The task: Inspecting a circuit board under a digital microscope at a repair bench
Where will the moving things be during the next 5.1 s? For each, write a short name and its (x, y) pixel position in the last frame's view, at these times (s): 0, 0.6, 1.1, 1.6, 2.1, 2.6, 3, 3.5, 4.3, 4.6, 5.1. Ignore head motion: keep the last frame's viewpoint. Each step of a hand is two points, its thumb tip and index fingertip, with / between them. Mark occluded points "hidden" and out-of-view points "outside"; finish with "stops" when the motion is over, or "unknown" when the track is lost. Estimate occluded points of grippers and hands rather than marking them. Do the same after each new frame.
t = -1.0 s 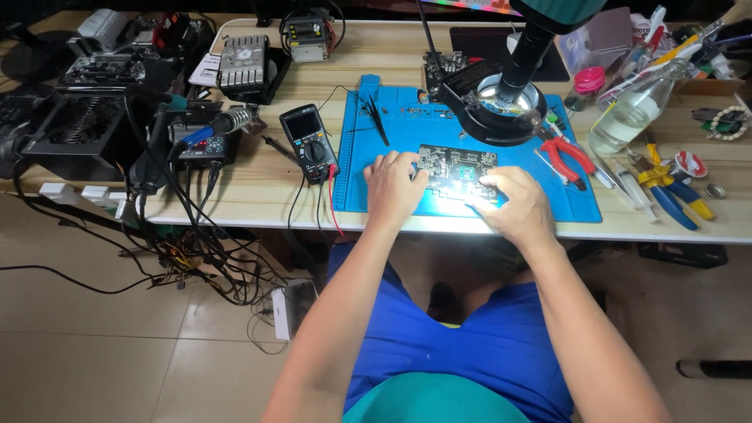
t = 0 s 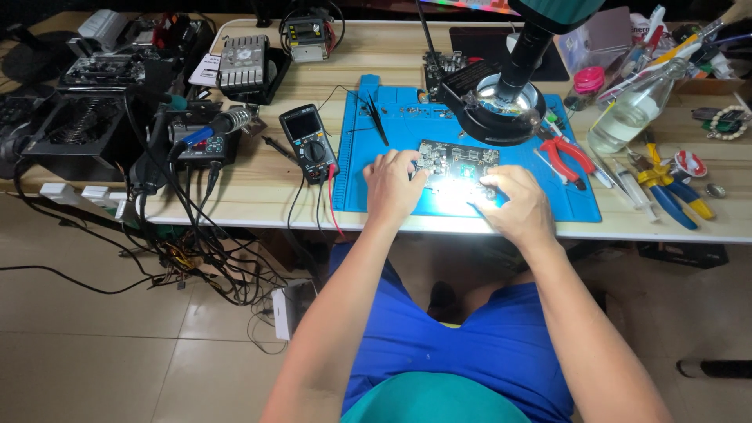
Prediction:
left hand: (422, 174)/(419, 160) (422, 172)/(416, 162) (422, 172)/(415, 161) (432, 175)/(415, 159) (445, 184)/(416, 157) stops
right hand: (471, 196)/(481, 183) (472, 198)/(480, 181) (473, 199)/(481, 181) (471, 199)/(480, 182) (472, 200)/(480, 184) (472, 199)/(479, 185) (479, 193)/(485, 184) (482, 191)/(484, 183) (485, 189)/(486, 181) (495, 190)/(491, 178) (494, 191)/(490, 178)

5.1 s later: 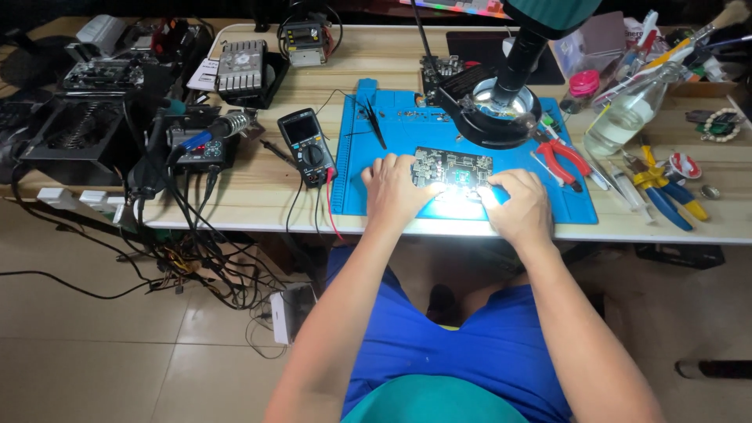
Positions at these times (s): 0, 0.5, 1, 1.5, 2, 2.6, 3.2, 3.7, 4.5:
black circuit board: (451, 175) (451, 175) (449, 177) (441, 167) (447, 168) (455, 156) (457, 164) stops
left hand: (440, 186)/(413, 163) (439, 186)/(413, 162) (435, 186)/(410, 160) (409, 167)/(404, 146) (417, 179)/(409, 158) (443, 204)/(439, 193) (457, 232)/(450, 208) (452, 240)/(446, 219) (380, 255)/(375, 237)
right hand: (492, 194)/(487, 182) (492, 196)/(487, 184) (488, 193)/(490, 185) (478, 194)/(484, 179) (480, 171)/(491, 150) (488, 165)/(490, 166) (429, 197)/(438, 206) (420, 190)/(438, 202) (422, 190)/(442, 205)

